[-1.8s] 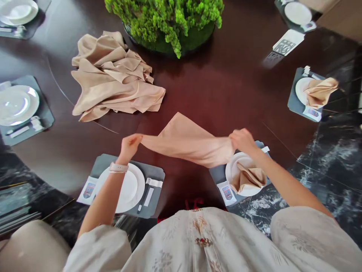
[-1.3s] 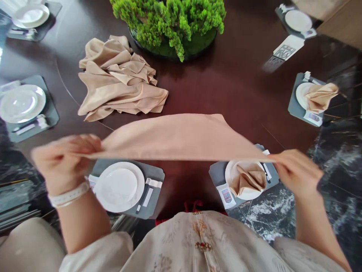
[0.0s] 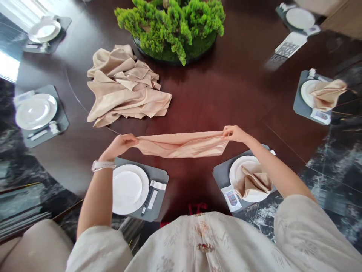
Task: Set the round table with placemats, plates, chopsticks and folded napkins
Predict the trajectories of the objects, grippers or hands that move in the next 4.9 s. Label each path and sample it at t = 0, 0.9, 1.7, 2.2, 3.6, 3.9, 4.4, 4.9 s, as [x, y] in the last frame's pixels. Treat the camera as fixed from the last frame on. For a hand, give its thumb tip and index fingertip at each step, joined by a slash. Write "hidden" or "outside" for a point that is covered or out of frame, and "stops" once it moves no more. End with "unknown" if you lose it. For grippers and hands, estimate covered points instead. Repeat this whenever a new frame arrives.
beige cloth napkin: [181, 144] [203, 90] [186, 121] [179, 125] [186, 135] [187, 136] [193, 139] [191, 136]
left hand: [140, 143]/[139, 144] [144, 70]/[142, 70] [194, 158]/[196, 156] unknown
right hand: [221, 139]/[223, 139] [260, 96]/[257, 98] [197, 157]/[194, 158] [204, 145]/[207, 148] [202, 142]/[206, 144] [200, 144]/[204, 144] [211, 142]/[213, 142] [209, 140]/[210, 141]

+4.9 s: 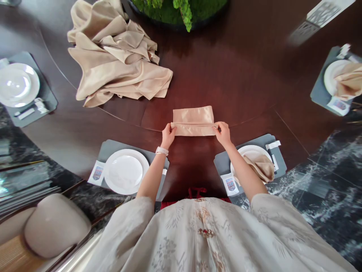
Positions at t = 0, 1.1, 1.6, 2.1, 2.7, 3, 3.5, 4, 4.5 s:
beige cloth napkin: [193, 122] [189, 119] [204, 115] [198, 115] [199, 114] [197, 114] [194, 118] [196, 117] [189, 119]
left hand: [176, 129]/[174, 130] [183, 127]/[180, 122] [196, 123]/[198, 115] [196, 125]/[196, 115] [200, 123]/[199, 112] [200, 124]/[198, 115] [191, 118]/[194, 114] [196, 122]/[197, 124] [190, 124]/[189, 121]
right hand: [214, 127]/[215, 129] [203, 119]/[204, 119] [199, 93]/[199, 94] [194, 122]/[192, 125] [201, 128]/[196, 124] [201, 130]/[198, 119] [199, 117]/[199, 120] [200, 109]/[200, 106] [200, 110]/[201, 104]

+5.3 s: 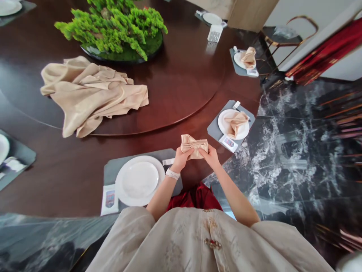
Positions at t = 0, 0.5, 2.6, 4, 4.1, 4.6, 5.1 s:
beige cloth napkin: [194, 147] [145, 189] [92, 198] [78, 177] stops
beige cloth napkin: hidden hidden hidden [39, 95] [25, 91] outside outside
left hand: [194, 149]/[193, 145] [145, 189]/[142, 182] [70, 161]/[75, 159] [26, 97]/[27, 102] [4, 79]/[5, 86] outside outside
right hand: [199, 149]/[199, 144] [153, 187]/[155, 184] [121, 173]/[125, 169] [75, 116]/[75, 115] [74, 121]/[72, 120] outside/[19, 85] [9, 74]/[21, 74]

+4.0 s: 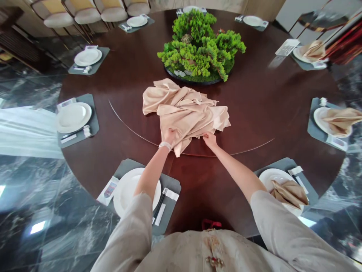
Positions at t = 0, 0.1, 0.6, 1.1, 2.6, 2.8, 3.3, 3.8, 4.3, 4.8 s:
beige cloth napkin: [184, 125] [184, 123] [215, 102] [224, 138] [232, 130] [227, 124] [220, 133] [212, 146] [215, 144] [212, 135]
left hand: [175, 128]/[175, 132] [171, 116]/[171, 122] [223, 62]/[224, 68] [191, 92]/[187, 92] [210, 102]/[207, 102] [203, 93]/[202, 91] [191, 122]/[192, 124] [186, 160]/[188, 159] [190, 151]/[189, 154] [193, 138]/[189, 132]
right hand: [205, 138]/[202, 137] [206, 143]/[203, 142] [192, 138]/[206, 119] [268, 111]/[266, 109] unknown

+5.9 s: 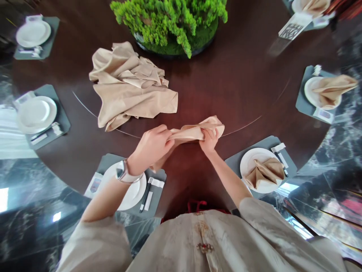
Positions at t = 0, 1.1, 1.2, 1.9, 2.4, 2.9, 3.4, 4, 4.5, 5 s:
beige cloth napkin: [189, 134] [198, 159] [197, 153] [201, 152] [238, 148] [213, 155] [217, 112] [199, 108] [186, 119] [184, 121]
left hand: [170, 137]/[170, 141] [135, 149]/[135, 148] [153, 144]/[152, 144] [183, 150]/[183, 154] [188, 151]/[188, 152] [133, 152]/[131, 153] [160, 87]/[157, 82] [169, 105]/[171, 103] [181, 149]/[181, 152] [176, 149]/[173, 149]
right hand: [202, 137]/[199, 126] [247, 133]/[245, 130] [235, 130]/[233, 128] [225, 140]/[223, 142] [285, 138]/[289, 138] [323, 142]/[335, 141] [286, 91]/[290, 87] [218, 142]/[215, 143] [211, 148]/[210, 149] [205, 141]/[209, 143]

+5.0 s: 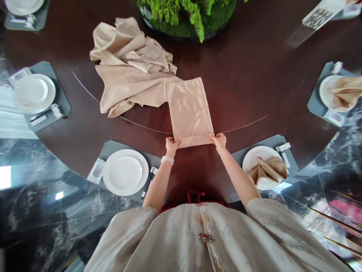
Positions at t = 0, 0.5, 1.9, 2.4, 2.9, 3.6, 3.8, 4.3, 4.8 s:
beige cloth napkin: [190, 113] [191, 121] [194, 127] [191, 123] [191, 123] [204, 117] [204, 115] [199, 119] [199, 119]
left hand: [180, 141]/[176, 140] [172, 136]/[170, 135] [177, 134]/[173, 130] [174, 128]/[172, 130] [179, 130]/[180, 131] [195, 128]/[194, 127] [199, 126]/[203, 114] [196, 129]/[195, 118] [201, 126]/[199, 115]
right hand: [210, 135]/[214, 137] [215, 136]/[216, 136] [214, 132]/[217, 132] [209, 122]/[211, 125] [206, 129]/[205, 125] [203, 97]/[205, 99] [199, 94]/[200, 96] [195, 129]/[191, 130] [202, 131]/[199, 125]

